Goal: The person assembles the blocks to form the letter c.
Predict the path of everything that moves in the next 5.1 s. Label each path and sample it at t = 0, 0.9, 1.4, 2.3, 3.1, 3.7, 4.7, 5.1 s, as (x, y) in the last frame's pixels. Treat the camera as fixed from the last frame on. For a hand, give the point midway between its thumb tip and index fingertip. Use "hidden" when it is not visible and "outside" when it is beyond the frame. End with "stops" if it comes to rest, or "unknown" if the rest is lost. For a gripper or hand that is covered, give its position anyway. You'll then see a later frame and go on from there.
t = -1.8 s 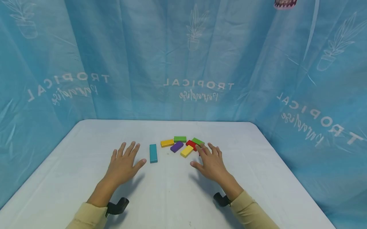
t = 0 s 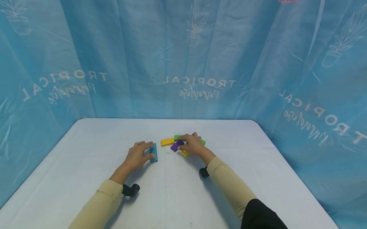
long blue block: (154, 153) (154, 153) (155, 160) (153, 179) stops
purple block: (177, 146) (177, 146) (177, 146) (177, 146) (177, 146) (176, 146) (171, 149) (164, 154)
left hand: (151, 149) (151, 151) (152, 158) (152, 177) stops
right hand: (173, 143) (174, 144) (174, 144) (173, 144) (174, 145) (174, 145) (169, 147) (162, 152)

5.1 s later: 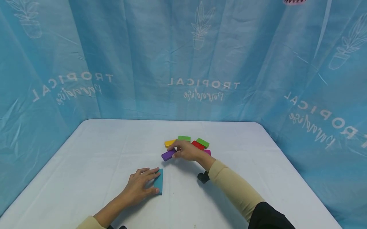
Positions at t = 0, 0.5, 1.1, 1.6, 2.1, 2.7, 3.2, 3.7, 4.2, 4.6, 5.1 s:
purple block: (169, 155) (172, 167) (173, 186) (171, 198) (168, 204) (168, 205) (166, 205) stops
right hand: (166, 153) (168, 165) (169, 185) (168, 198) (164, 205) (163, 204) (162, 204) (160, 204) (161, 201) (168, 183) (176, 152)

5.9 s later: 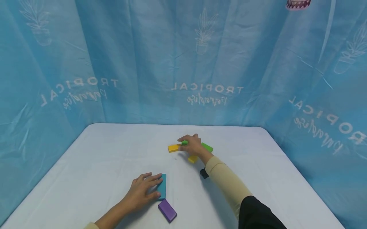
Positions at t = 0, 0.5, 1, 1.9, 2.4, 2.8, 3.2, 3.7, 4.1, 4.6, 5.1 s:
orange-yellow block: (174, 148) (174, 148) (174, 148) (173, 149) (169, 162) (168, 166) stops
right hand: (175, 144) (173, 146) (175, 147) (174, 147) (170, 158) (167, 162) (166, 163) (166, 163) (168, 158) (178, 150) (189, 151)

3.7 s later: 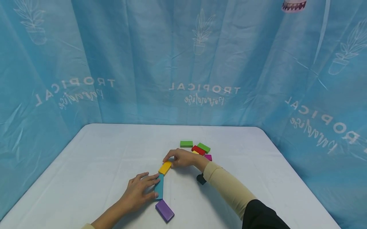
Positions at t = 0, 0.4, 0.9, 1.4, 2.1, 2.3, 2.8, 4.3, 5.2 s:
light yellow block: (195, 153) (195, 153) (195, 153) (195, 153) (195, 153) (192, 156) (191, 157) (191, 157) (183, 156)
left hand: (156, 186) (156, 184) (159, 176) (159, 173) unknown
right hand: (164, 163) (166, 158) (175, 150) (186, 151) (188, 155) (188, 155) (189, 155) (188, 155) (180, 155)

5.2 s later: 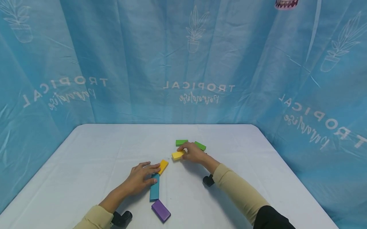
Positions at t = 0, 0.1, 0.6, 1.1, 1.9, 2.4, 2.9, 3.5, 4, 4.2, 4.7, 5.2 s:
right hand: (176, 154) (175, 155) (172, 157) (171, 158) (170, 157) (173, 152) (178, 151) (186, 143) (184, 138) (182, 139) (180, 142) (181, 143)

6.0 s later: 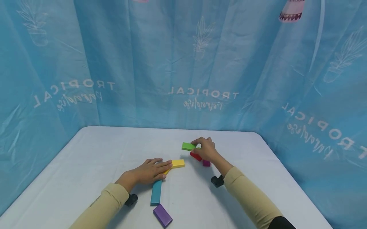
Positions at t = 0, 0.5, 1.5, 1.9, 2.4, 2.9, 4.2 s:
green block: (189, 147) (188, 171) (185, 222) (183, 227) stops
right hand: (188, 147) (187, 171) (184, 220) stops

